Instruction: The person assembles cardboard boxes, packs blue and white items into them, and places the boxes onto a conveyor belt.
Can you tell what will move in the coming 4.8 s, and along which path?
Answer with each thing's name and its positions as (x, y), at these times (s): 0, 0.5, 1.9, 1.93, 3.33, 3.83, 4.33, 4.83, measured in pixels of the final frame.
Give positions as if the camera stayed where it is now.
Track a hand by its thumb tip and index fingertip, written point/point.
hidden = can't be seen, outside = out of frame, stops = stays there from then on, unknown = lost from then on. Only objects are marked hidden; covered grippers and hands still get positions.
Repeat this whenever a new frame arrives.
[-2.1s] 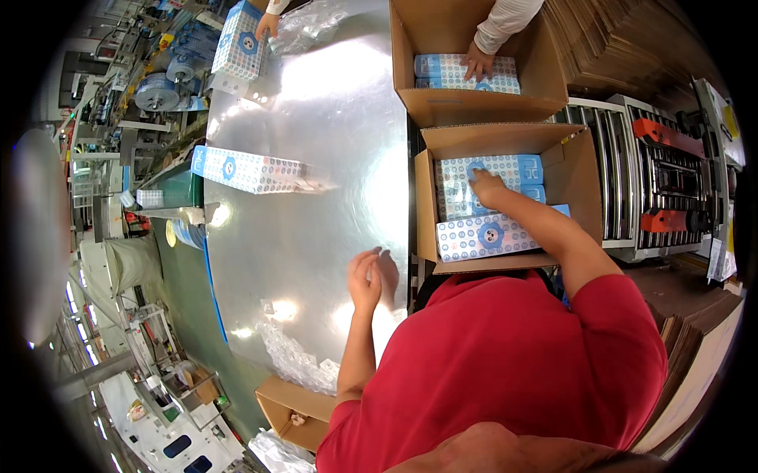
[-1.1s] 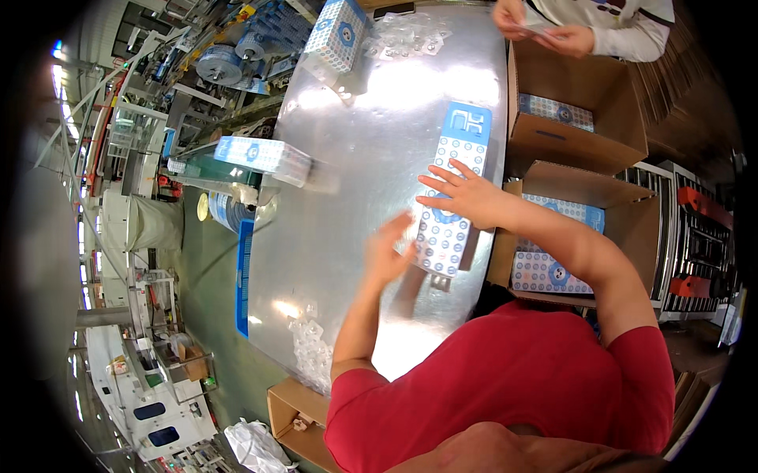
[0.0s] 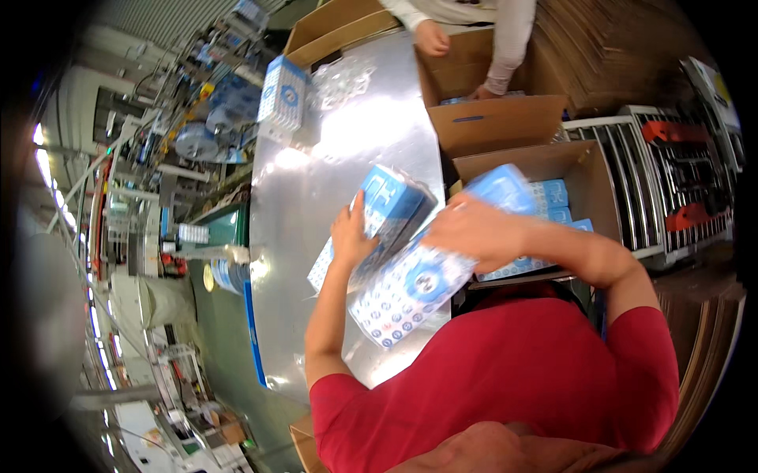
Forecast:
brown cardboard box: (539, 207) (539, 207) (557, 221) (558, 219) (616, 193) (697, 160) (711, 171) (711, 171)
blue and white tissue pack: (438, 260) (675, 193) (550, 187) (550, 187) hidden hidden hidden hidden
blue and white tissue pack: (373, 225) (557, 174) (551, 223) (551, 223) hidden hidden hidden hidden
left hand: (376, 237)/(359, 193) (515, 206)/(531, 159) (460, 218)/(470, 216) (470, 216)/(480, 213) (543, 205)/(520, 191) (649, 149)/(642, 133) (641, 226)/(641, 209) (492, 255)/(488, 250)
right hand: (466, 264)/(427, 243) (672, 225)/(654, 191) (588, 245)/(595, 201) (587, 245)/(595, 202) (620, 179)/(624, 163) (672, 177)/(675, 164) (684, 306)/(691, 300) (720, 317)/(727, 306)

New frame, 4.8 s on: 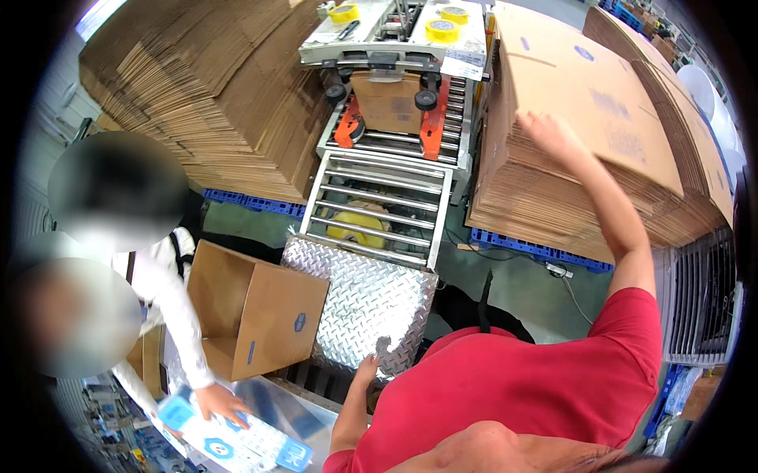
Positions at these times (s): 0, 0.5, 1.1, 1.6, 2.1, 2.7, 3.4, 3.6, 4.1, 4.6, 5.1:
brown cardboard box: (586, 95) (414, 200) (348, 312) (354, 306) (317, 364) (335, 345) (347, 295) (332, 347) (357, 320) (333, 340) (328, 336)
left hand: (379, 361)/(374, 359) (322, 310)/(328, 302) (335, 368)/(304, 354) (309, 380)/(299, 387) (360, 424)/(346, 416) (275, 407)/(272, 398) (367, 376)/(316, 359) (415, 301)/(369, 296) (354, 382)/(328, 377) (342, 385)/(350, 394) (385, 423)/(392, 410)
right hand: (524, 130)/(517, 116) (538, 191)/(561, 172) (356, 298)/(337, 277) (390, 285)/(381, 267) (371, 402)/(340, 412) (338, 310)/(307, 283) (410, 208)/(400, 227) (389, 244)/(376, 236) (397, 241)/(371, 223) (374, 271)/(367, 266) (363, 270)/(357, 267)

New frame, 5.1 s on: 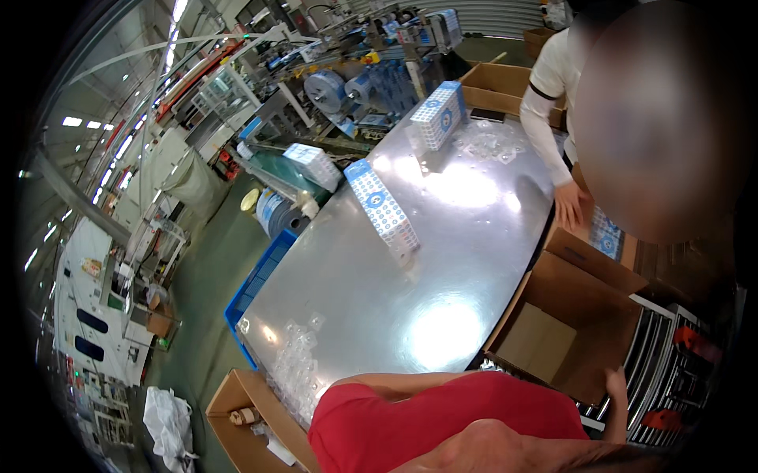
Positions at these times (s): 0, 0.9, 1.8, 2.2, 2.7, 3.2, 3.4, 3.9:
blue and white tissue pack: (381, 207) (381, 207) (381, 207) (442, 234) (452, 302) (648, 289) (669, 356) (661, 332)
blue and white tissue pack: (311, 164) (311, 164) (311, 164) (311, 164) (392, 197) (421, 274) (474, 257) (529, 363)
left hand: (491, 377)/(497, 384) (483, 378)/(491, 380) (458, 316)/(459, 301) (436, 278)/(436, 236) (399, 229)/(388, 199) (402, 281)/(431, 259) (443, 272)/(474, 243) (518, 377)/(529, 371)
right hand: (607, 369)/(607, 361) (605, 368)/(604, 358) (607, 354)/(621, 324) (508, 304)/(496, 274) (484, 312)/(463, 291) (657, 328)/(650, 313) (658, 370)/(650, 350) (623, 384)/(640, 355)

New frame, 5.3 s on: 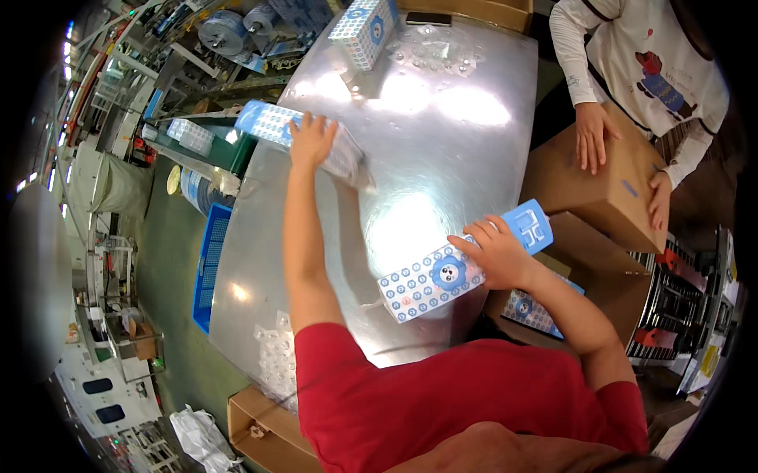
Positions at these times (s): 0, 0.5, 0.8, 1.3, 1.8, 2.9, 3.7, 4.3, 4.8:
blue and white tissue pack: (462, 263) (450, 273) (630, 276) (663, 310) (549, 272) (547, 263) stops
blue and white tissue pack: (302, 140) (478, 246) (547, 251) (569, 320) (572, 324) (547, 312) stops
clear plastic adhesive hooks: hidden hidden hidden hidden hidden (350, 365) (378, 351) (351, 341) (355, 336)
left hand: (340, 130)/(330, 121) (428, 231)/(433, 189) (459, 238)/(485, 197) (550, 322)/(550, 311) (539, 317)/(535, 308) (356, 370)/(334, 373) (387, 351)/(369, 351) (367, 352)/(351, 354) (368, 342)/(355, 338)
right hand: (481, 273)/(458, 238) (474, 288)/(452, 267) (624, 342)/(643, 292) (644, 348)/(643, 326) (546, 272)/(536, 251) (550, 279)/(544, 266) (559, 287)/(555, 273) stops

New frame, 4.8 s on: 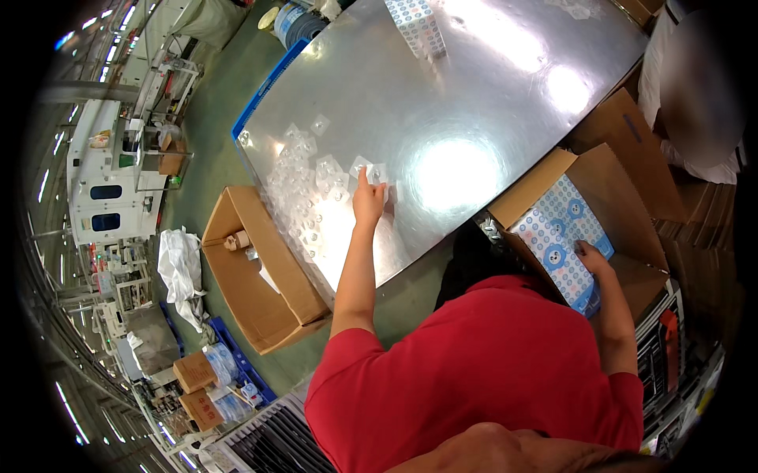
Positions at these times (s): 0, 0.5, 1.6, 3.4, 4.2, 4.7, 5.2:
brown cardboard box: (578, 231) (578, 231) (578, 231) (578, 231) (578, 231) (578, 231) (585, 256)
blue and white tissue pack: (557, 260) (551, 263) (563, 267) (537, 264) stops
blue and white tissue pack: (415, 24) (415, 24) (415, 24) (467, 152) (631, 349) (600, 214) (595, 223)
blue and white tissue pack: hidden hidden outside (481, 76) (650, 239) (583, 254) (590, 258)
left hand: (380, 184)/(370, 177) (386, 173)/(365, 168) (552, 224)/(555, 227) (424, 91)/(438, 44) (582, 212)/(628, 194) (556, 244)/(574, 243) (557, 187)/(560, 164)
right hand: (574, 254)/(577, 241) (572, 258)/(578, 244) (563, 302)/(576, 276) (495, 162)/(480, 119) (621, 375)/(628, 351) (593, 282)/(618, 238) (627, 304)/(655, 305)

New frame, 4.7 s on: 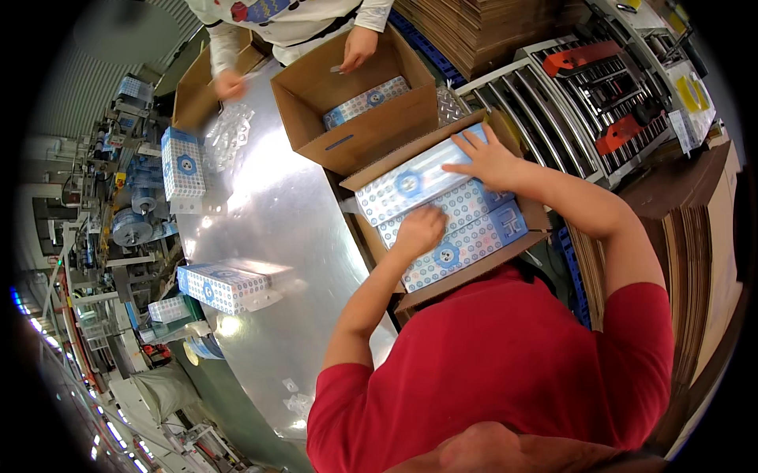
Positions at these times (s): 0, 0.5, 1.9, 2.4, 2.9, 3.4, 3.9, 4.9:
brown cardboard box: (448, 213) (454, 206) (499, 164) (616, 59) (643, 78) (649, 89) hidden hidden
brown cardboard box: hidden hidden (726, 244) (726, 244) (726, 244) (722, 262) (643, 229) (540, 193)
left hand: (441, 230)/(443, 211) (391, 213)/(372, 202) (428, 210)/(409, 196) (537, 99)/(514, 88) (562, 87)/(554, 92) (435, 241)/(427, 245) (539, 184)/(543, 179) (419, 175)/(408, 164)
right hand: (483, 199)/(441, 168) (511, 161)/(522, 114) (518, 158)/(530, 144) (578, 77)/(581, 63) (582, 208)/(580, 204) (691, 225)/(702, 209) (558, 266)/(560, 252) (551, 212)/(552, 185)

